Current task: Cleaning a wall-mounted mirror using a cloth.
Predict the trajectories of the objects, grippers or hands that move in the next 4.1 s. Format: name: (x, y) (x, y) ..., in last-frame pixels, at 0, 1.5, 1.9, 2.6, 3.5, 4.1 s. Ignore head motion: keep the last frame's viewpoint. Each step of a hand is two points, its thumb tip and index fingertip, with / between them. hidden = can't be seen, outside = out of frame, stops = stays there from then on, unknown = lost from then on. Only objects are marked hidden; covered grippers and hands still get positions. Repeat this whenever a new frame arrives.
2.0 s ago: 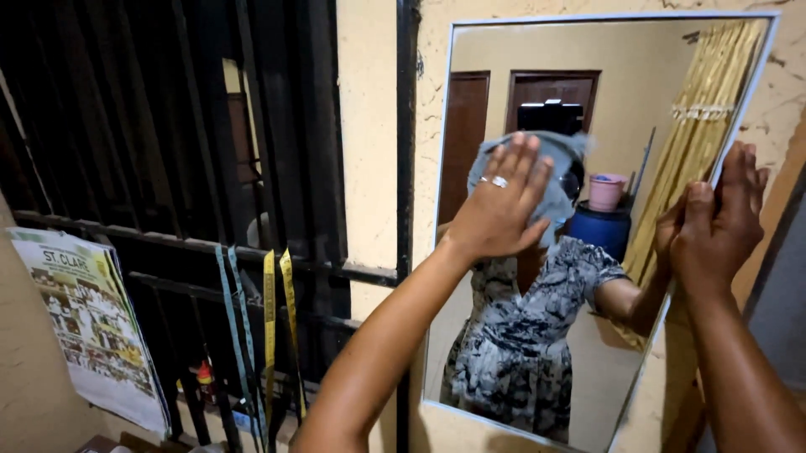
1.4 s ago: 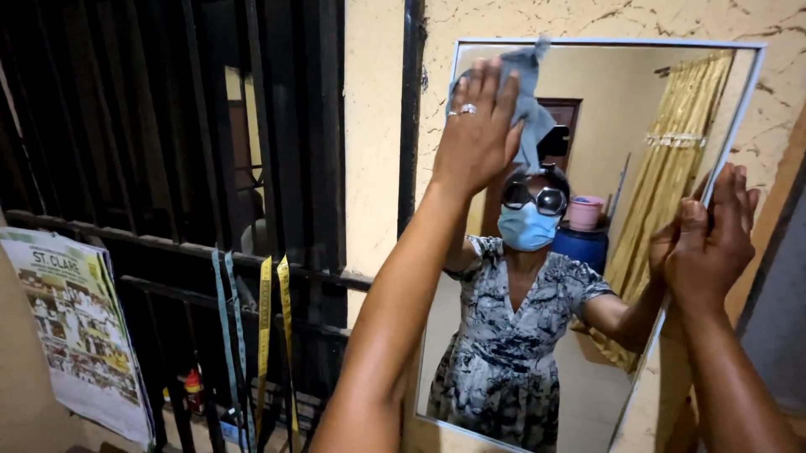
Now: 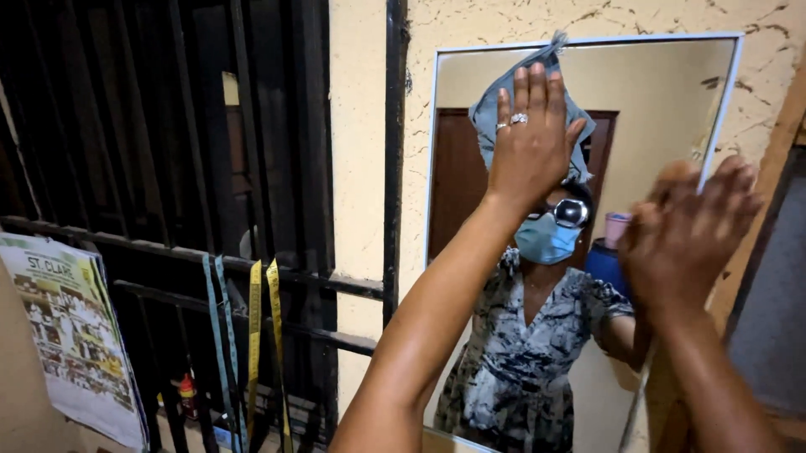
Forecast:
blue-gray cleaning cloth: (531, 111) (529, 108) (583, 188) (548, 121) (480, 160) (506, 179)
left hand: (582, 121)/(552, 73) (561, 117)/(539, 72) (584, 214)/(605, 159) (548, 141)/(547, 92) (495, 168)/(489, 138) (522, 201)/(532, 163)
right hand: (648, 209)/(696, 166) (496, 310)/(511, 264) stops

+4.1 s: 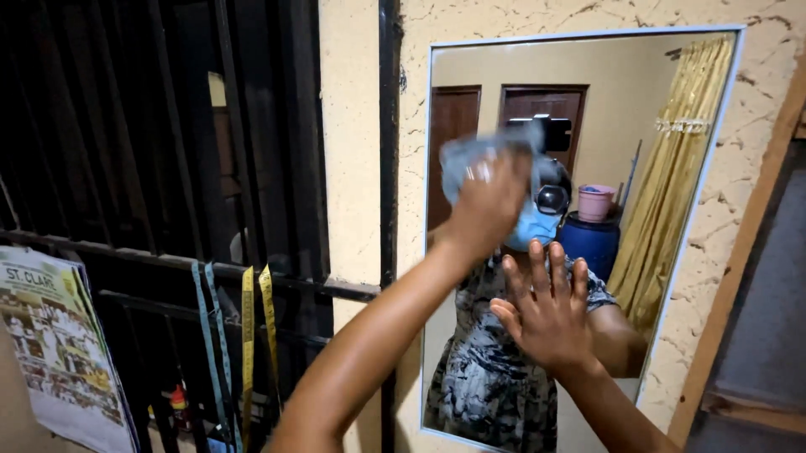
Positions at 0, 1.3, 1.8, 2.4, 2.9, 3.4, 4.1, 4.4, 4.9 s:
blue-gray cleaning cloth: (494, 170) (470, 83) (490, 199) (474, 226) (478, 90) (521, 204) (592, 212) (626, 104) (635, 230)
left hand: (511, 192)/(520, 153) (485, 98)/(498, 65) (492, 225)/(520, 203) (473, 246)/(495, 221) (491, 109)/(502, 73) (517, 220)/(546, 209) (597, 224)/(627, 201) (644, 127)/(667, 91) (655, 253)/(672, 229)
right hand: (492, 305)/(508, 257) (493, 305)/(510, 259) (493, 309)/(508, 262) (491, 311)/(508, 263) (492, 307)/(509, 260) (492, 309)/(508, 264) (494, 312)/(513, 276) (510, 310)/(516, 272) (504, 312)/(512, 266)

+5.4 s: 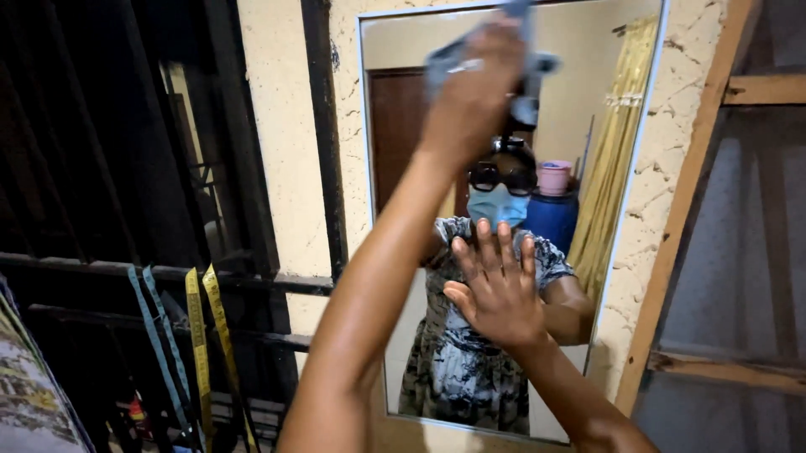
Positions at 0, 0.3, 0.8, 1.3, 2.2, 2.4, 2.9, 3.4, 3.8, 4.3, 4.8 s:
blue-gray cleaning cloth: (489, 63) (396, 118) (524, 185) (422, 199) (460, 239) (449, 188) (480, 305) (473, 375) (422, 292) (518, 349) (426, 309)
left hand: (492, 78)/(510, 30) (428, 145)/(401, 101) (541, 210)/(551, 165) (428, 235)/(449, 201) (454, 257)/(481, 229) (451, 213)/(470, 177) (499, 338)/(504, 307) (480, 406)/(499, 379) (429, 317)/(435, 280) (533, 376)/(537, 352) (444, 329)/(431, 301)
right hand: (447, 288)/(460, 240) (446, 287)/(458, 239) (454, 299)/(457, 256) (448, 295)/(460, 250) (518, 281)/(523, 238) (517, 281)/(526, 230) (523, 235)/(506, 209) (464, 223)/(448, 184) (467, 222)/(450, 184) (470, 225)/(454, 190) (475, 224)/(459, 186)

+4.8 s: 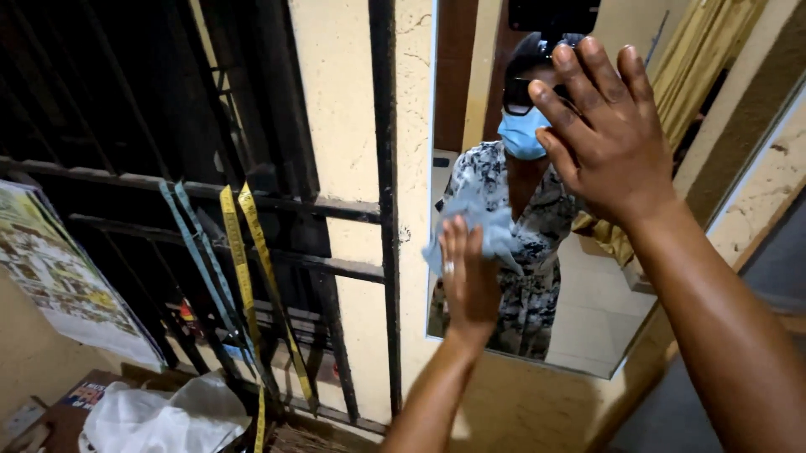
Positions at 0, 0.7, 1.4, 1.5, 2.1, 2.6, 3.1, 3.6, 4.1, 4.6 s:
blue-gray cleaning cloth: (471, 234) (570, 317) (539, 286) (535, 314) (521, 254) (482, 328) (544, 290) (462, 304) (464, 326) (564, 361)
left hand: (488, 256)/(479, 226) (582, 353)/(591, 330) (545, 320)/(550, 283) (551, 346)/(561, 325) (538, 280)/(539, 250) (484, 351)/(493, 325) (546, 322)/(547, 299) (460, 323)/(467, 301) (466, 346)/(467, 328) (576, 392)/(592, 367)
right hand: (544, 136)/(533, 85) (568, 122)/(545, 84) (571, 127)/(551, 90) (570, 131)/(545, 97) (571, 130)/(549, 93) (573, 133)/(550, 98) (586, 130)/(565, 92) (588, 143)/(561, 112) (595, 145)/(567, 114) (593, 149)/(565, 115)

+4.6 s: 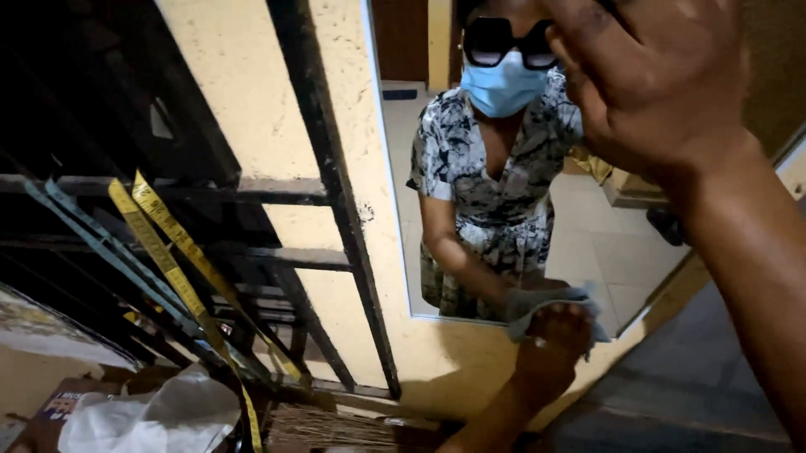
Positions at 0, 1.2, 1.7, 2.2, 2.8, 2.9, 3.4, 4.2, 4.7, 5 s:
blue-gray cleaning cloth: (554, 315) (617, 259) (607, 281) (504, 145) (555, 240) (568, 208) (459, 103) (582, 13) (557, 107) (608, 18)
left hand: (568, 346)/(585, 319) (680, 297)/(675, 288) (634, 312)/(649, 303) (522, 173)/(525, 139) (574, 278)/(586, 256) (587, 249)/(605, 220) (467, 124)/(449, 80) (636, 98)/(653, 14) (549, 128)/(541, 108) (568, 142)/(564, 104)
right hand: (597, 59)/(556, 5) (618, 59)/(589, 16) (611, 57)/(571, 2) (589, 45)/outside (580, 54)/outside (583, 56)/outside (615, 22)/outside (666, 86)/outside (558, 162)/(562, 115) (672, 56)/outside

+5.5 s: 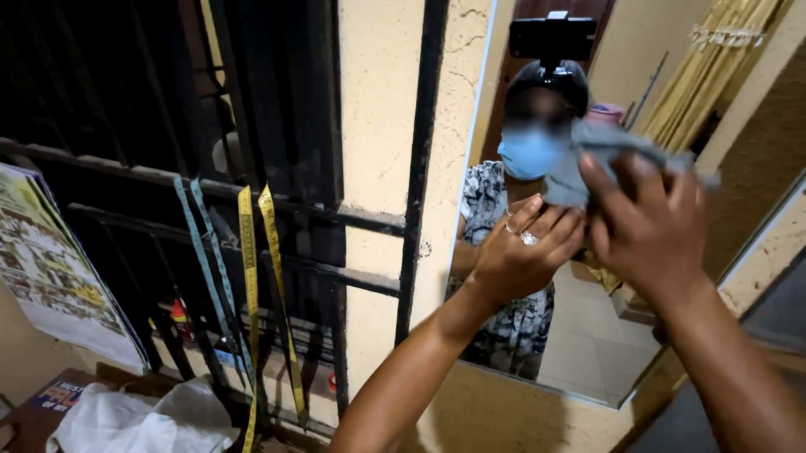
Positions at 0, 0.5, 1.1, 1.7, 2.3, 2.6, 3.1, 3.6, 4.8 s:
blue-gray cleaning cloth: (615, 166) (679, 55) (746, 41) (757, 68) (714, 108) (692, 14) (748, 31) (563, 109) outside
left hand: (567, 247)/(580, 222) (580, 255)/(586, 216) (586, 276)/(586, 223) (594, 274)/(593, 224) (593, 277)/(592, 225) (591, 277)/(591, 224) (594, 277)/(594, 225) (583, 257)/(579, 233) (590, 270)/(587, 219)
right hand: (603, 199)/(585, 159) (683, 105)/(696, 34) (732, 87)/(768, 10) (705, 116)/(715, 65) (670, 151)/(659, 103) (641, 67)/(636, 28) (716, 82)/(723, 34) (539, 127)/(510, 82) (767, 66)/outside

